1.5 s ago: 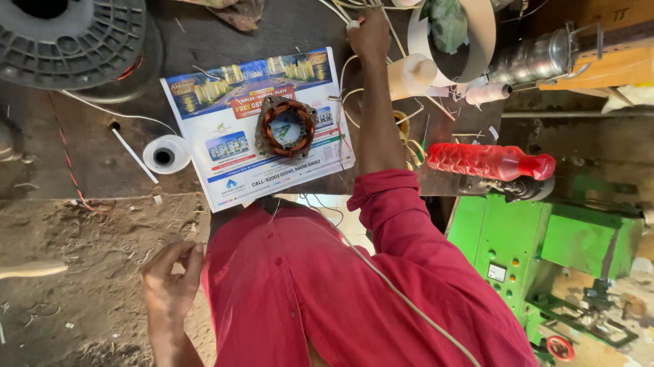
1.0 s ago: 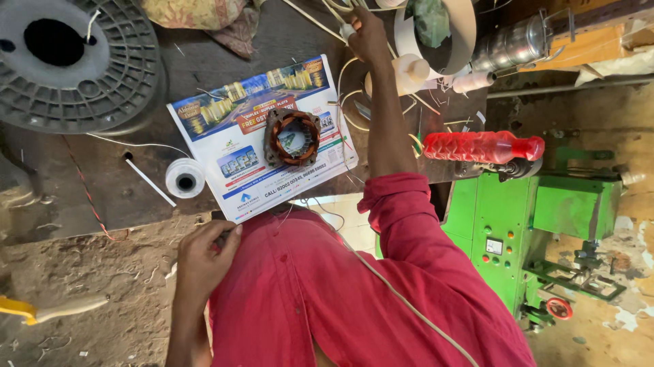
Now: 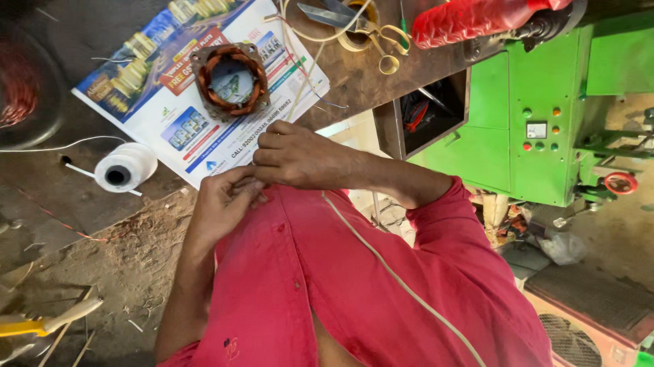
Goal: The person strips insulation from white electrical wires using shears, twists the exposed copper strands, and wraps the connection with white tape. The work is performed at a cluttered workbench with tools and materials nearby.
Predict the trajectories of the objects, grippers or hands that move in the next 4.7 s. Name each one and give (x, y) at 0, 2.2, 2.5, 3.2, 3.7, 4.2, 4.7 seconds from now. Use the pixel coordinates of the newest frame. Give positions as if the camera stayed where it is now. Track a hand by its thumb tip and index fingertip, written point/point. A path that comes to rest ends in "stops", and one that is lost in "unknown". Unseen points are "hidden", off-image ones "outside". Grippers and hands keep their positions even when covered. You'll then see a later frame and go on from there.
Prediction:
brass-handled shears: (363, 26) (383, 103) (383, 89) (376, 92) (376, 90) (381, 95) (380, 86)
left hand: (258, 184)/(264, 173) outside outside outside outside outside outside
right hand: (269, 178)/(249, 169) (396, 136)/(374, 125) (385, 137)/(367, 119) (380, 135)/(360, 115) (384, 123)/(363, 108) (389, 110)/(364, 102) (381, 114)/(364, 106)

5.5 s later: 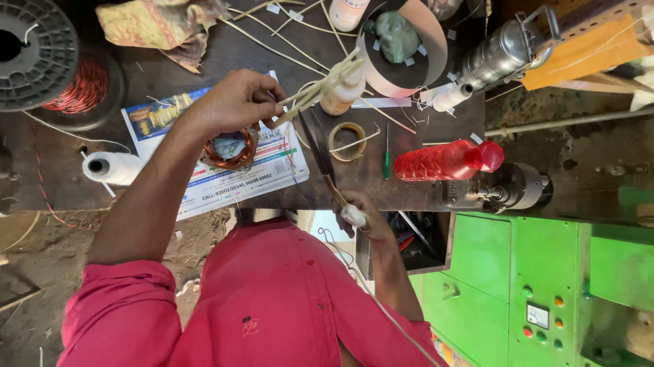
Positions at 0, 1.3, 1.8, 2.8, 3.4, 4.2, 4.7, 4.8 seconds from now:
brass-handled shears: (326, 174) (301, 81) (304, 89) (369, 177) (355, 187) stops
bunch of cream insulation sleeves: (320, 88) (310, 51) (299, 68) (269, 101) stops
short cream sleeve piece: hidden hidden hidden (218, 170) (145, 255) (100, 252) (105, 260) (103, 261)
left hand: (277, 107)/(281, 103) (266, 59)/(275, 61) (271, 65)/(288, 61) (205, 183)/(218, 166) (147, 267)/(148, 254) (114, 255)/(106, 247) (115, 262)/(104, 254) (115, 263)/(103, 256)
right hand: (346, 214)/(338, 212) (308, 118)/(312, 122) (306, 114)/(307, 117) (355, 202)/(367, 202) (262, 204)/(254, 192) (198, 238)/(175, 233) (164, 272)/(146, 264) (163, 273)/(145, 265)

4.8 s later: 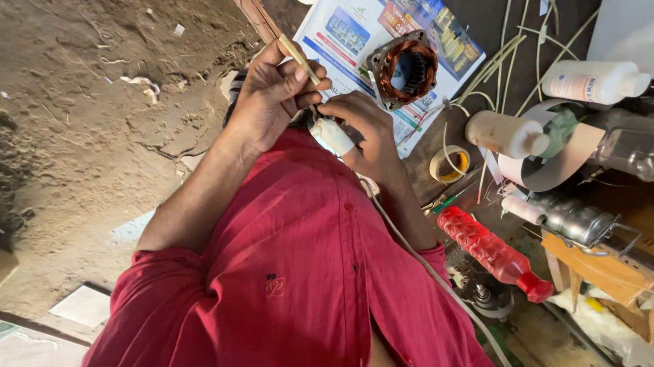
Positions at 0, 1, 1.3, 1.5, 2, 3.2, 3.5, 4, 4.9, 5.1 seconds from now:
short cream sleeve piece: (298, 58) (362, 84) (403, 94) (428, 95) hidden (474, 80) (482, 131) stops
short white electrical cable: (446, 153) (446, 153) (446, 153) (446, 153) (446, 153) (446, 153) (446, 153) (441, 151) (424, 197) (417, 192)
left hand: (303, 71)/(304, 54) (331, 92)/(322, 82) (356, 102)/(352, 92) (361, 119)/(363, 107) (369, 134)/(376, 122) (357, 155)/(366, 148) (350, 162)/(361, 157) (354, 109)/(366, 102) (422, 146)/(430, 143) (413, 146)/(417, 145)
right hand: (326, 131)/(324, 109) (339, 132)/(341, 107) (352, 135)/(355, 113) (357, 148)/(363, 125) (356, 146)/(364, 129) (374, 125)/(383, 110) (431, 152)/(448, 142) (451, 176)/(468, 162) (391, 200)/(407, 182) (375, 189)/(388, 174)

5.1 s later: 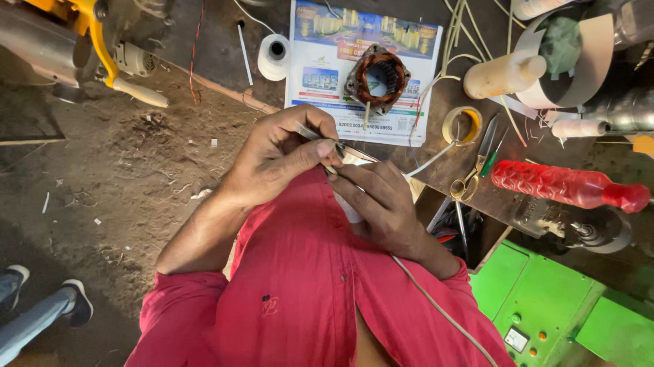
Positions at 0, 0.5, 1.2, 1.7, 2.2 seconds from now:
short white electrical cable: (404, 175) (318, 172) (301, 203) (306, 216) (311, 217)
left hand: (328, 147)/(333, 144) (339, 178)/(338, 165) (297, 194)/(297, 180) (299, 215)/(296, 207) (305, 219)/(309, 205)
right hand: (338, 193)/(333, 177) (346, 195)/(368, 168) (312, 199)/(301, 192) (315, 214)/(307, 214) (318, 214)/(313, 215)

